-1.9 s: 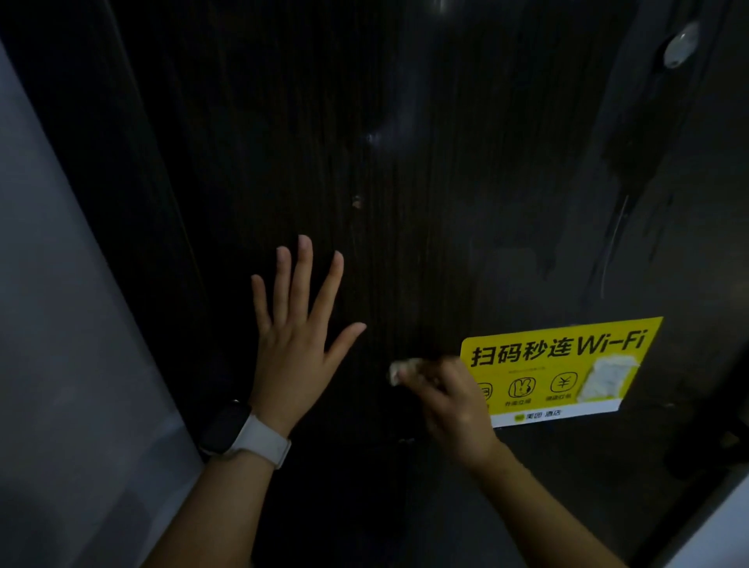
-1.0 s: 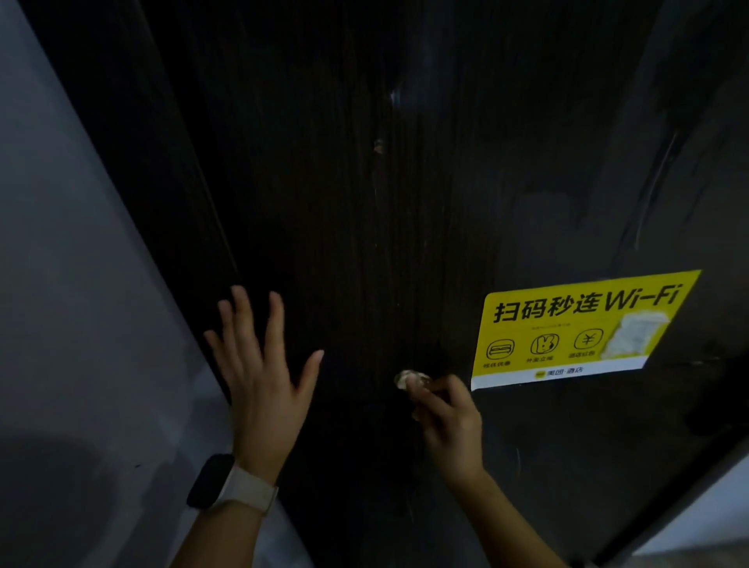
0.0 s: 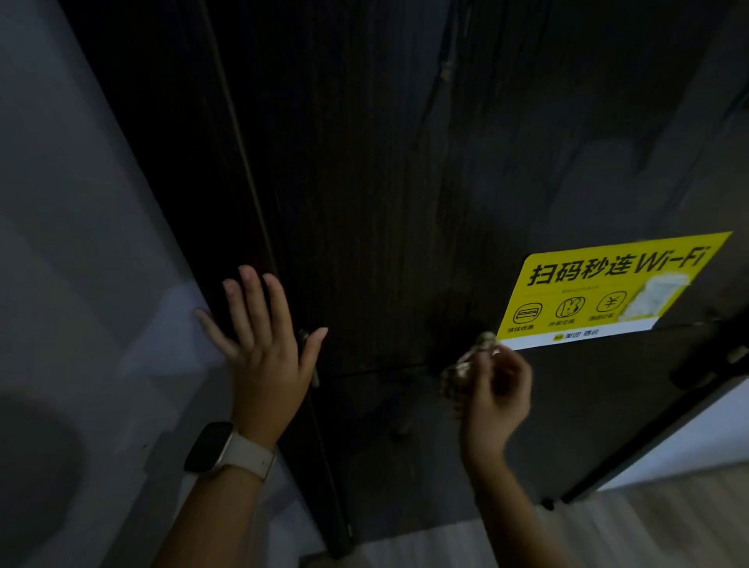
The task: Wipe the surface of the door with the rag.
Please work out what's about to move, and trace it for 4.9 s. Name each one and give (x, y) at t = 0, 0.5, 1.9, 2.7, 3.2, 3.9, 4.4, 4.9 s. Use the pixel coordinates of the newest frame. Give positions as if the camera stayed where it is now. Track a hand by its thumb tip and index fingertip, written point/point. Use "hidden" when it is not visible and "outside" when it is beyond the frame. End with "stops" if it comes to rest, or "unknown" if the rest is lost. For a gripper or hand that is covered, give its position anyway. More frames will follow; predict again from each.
checkered cloth rag: (467, 367) (341, 365) (453, 133) (355, 214) (303, 137) (286, 16) (264, 82) outside
left hand: (324, 325)/(265, 274) (316, 325)/(266, 274) (305, 338)/(266, 275) (254, 186)/(169, 93) (252, 198)/(172, 93) (255, 198)/(178, 95) (254, 201)/(185, 100) (253, 199)/(176, 93)
right hand: (481, 358)/(492, 349) (349, 374)/(341, 362) (459, 153)/(459, 113) (379, 228)/(353, 193) (341, 164)/(309, 118) (316, 53)/(282, 14) (289, 101)/(261, 70) outside

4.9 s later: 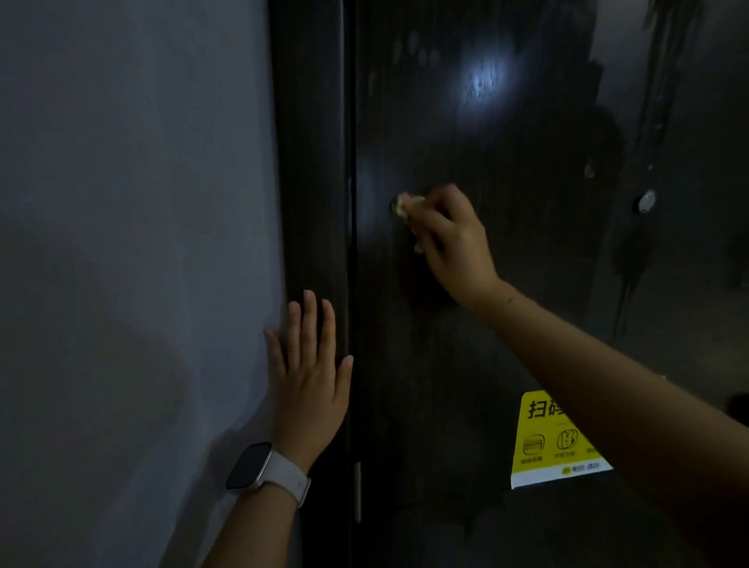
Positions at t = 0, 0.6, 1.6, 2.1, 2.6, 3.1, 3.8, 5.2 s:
checkered cloth rag: (408, 211) (379, 342) (375, 505) (494, 481) (548, 370) (594, 362) (642, 340) (609, 298)
left hand: (348, 354)/(324, 301) (349, 376)/(327, 324) (349, 423)/(324, 378) (457, 422)/(458, 375) (489, 382)/(475, 335) (547, 383)/(532, 332) (567, 380)/(542, 325) (566, 381)/(539, 327)
right hand: (413, 219)/(403, 204) (387, 356)/(374, 336) (378, 516)/(369, 496) (498, 484)/(487, 469) (558, 385)/(554, 362) (589, 374)/(593, 357) (649, 342)/(650, 330) (618, 307)/(616, 288)

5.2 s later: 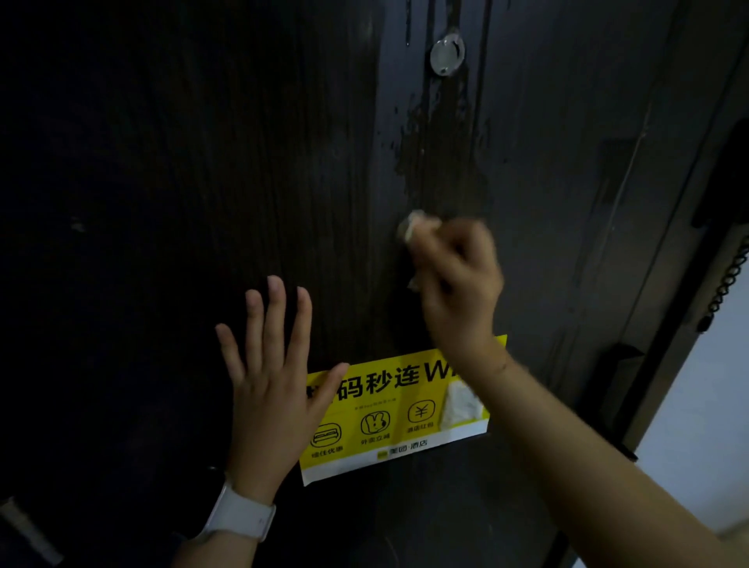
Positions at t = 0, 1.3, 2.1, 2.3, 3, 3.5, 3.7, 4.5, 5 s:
checkered cloth rag: (413, 234) (263, 370) (455, 157) (361, 129) (469, 69) (466, 21) (466, 25) (425, 24) (522, 31)
left hand: (345, 360)/(296, 284) (204, 279)/(194, 197) (208, 287)/(201, 201) (244, 230)/(251, 130) (345, 25)/outside stops
right hand: (428, 247)/(420, 218) (261, 374)/(244, 365) (464, 151)/(455, 151) (371, 137)/(365, 107) (475, 67)/(472, 46) (479, 24)/outside (490, 36)/(467, 3) (441, 17)/(427, 3) outside

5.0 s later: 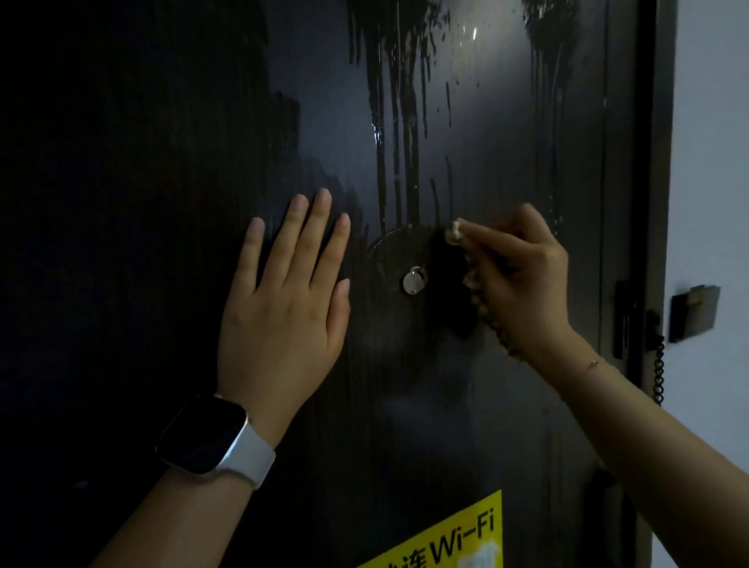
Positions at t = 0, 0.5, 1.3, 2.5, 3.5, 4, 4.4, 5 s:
checkered cloth rag: (467, 267) (473, 390) outside (521, 510) (375, 244) (348, 229) (418, 123) (372, 131)
left hand: (341, 277)/(333, 210) (339, 280)/(339, 226) outside (349, 544)/(356, 528) (329, 219)/(324, 167) (312, 116)/(320, 51) (298, 90)/(293, 25) (299, 91)/(293, 21)
right hand: (468, 237)/(460, 223) (456, 369)/(445, 359) outside (512, 465)/(547, 429) (406, 252)/(376, 233) (377, 240)/(342, 224) (420, 78)/(409, 58) (396, 142)/(356, 117)

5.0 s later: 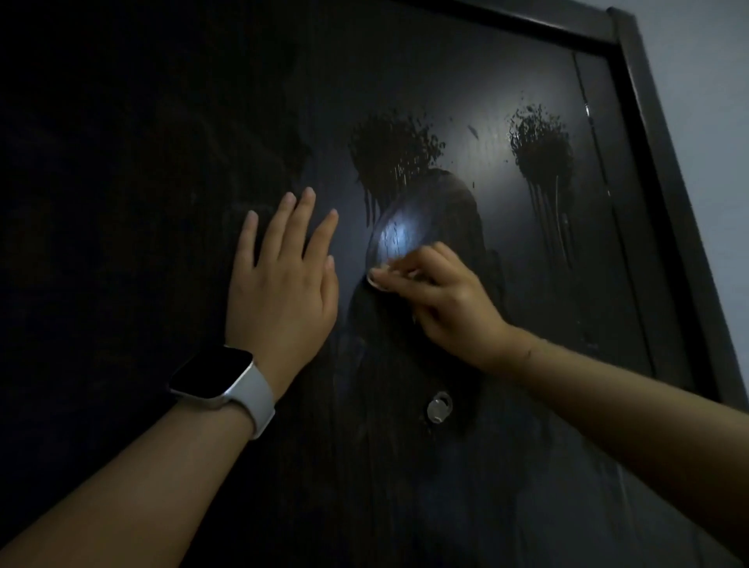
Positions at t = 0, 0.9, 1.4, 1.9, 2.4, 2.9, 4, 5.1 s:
checkered cloth rag: (389, 278) (396, 224) (364, 277) (404, 291) (407, 261) (380, 206) (468, 128) outside
left hand: (326, 257)/(322, 207) (322, 252)/(317, 206) (260, 203)/(255, 152) (257, 204)/(254, 157) (253, 204)/(237, 144) (260, 208)/(247, 154) (268, 167)/(254, 132) (275, 145)/(252, 98)
right hand: (410, 285)/(374, 268) (388, 219)/(366, 201) (362, 286)/(340, 273) (379, 188)/(365, 167) (366, 155)/(346, 130) (363, 117)/(347, 83) (486, 91)/(472, 70) outside

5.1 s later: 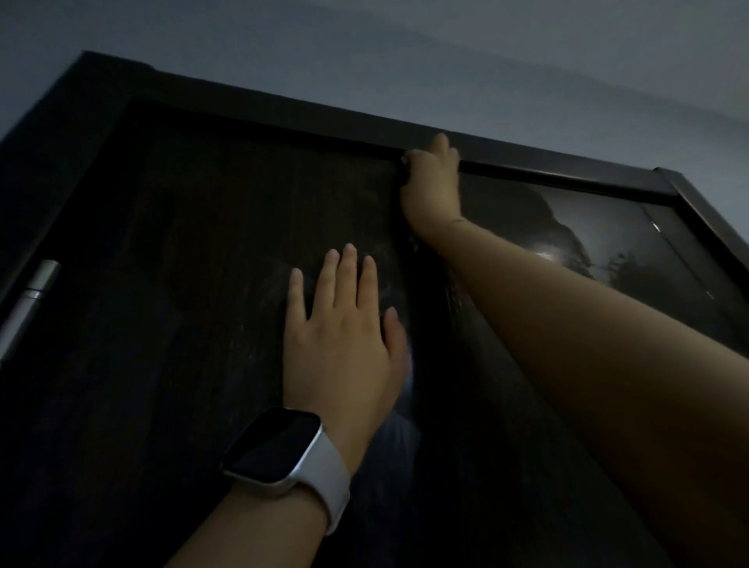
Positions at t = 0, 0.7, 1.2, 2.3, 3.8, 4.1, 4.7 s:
checkered cloth rag: (408, 170) (550, 239) (648, 240) outside (711, 420) outside (690, 392)
left hand: (389, 307)/(360, 260) (551, 294)/(526, 242) (625, 299)/(595, 257) (616, 307)/(592, 267) (596, 379)/(568, 332) (599, 381)/(566, 333) (606, 381)/(567, 332)
right hand: (412, 174)/(406, 160) (564, 204)/(544, 186) (661, 214)/(647, 193) outside/(705, 404) (720, 431)/(670, 405) (698, 344)/(658, 324) (657, 301)/(622, 280)

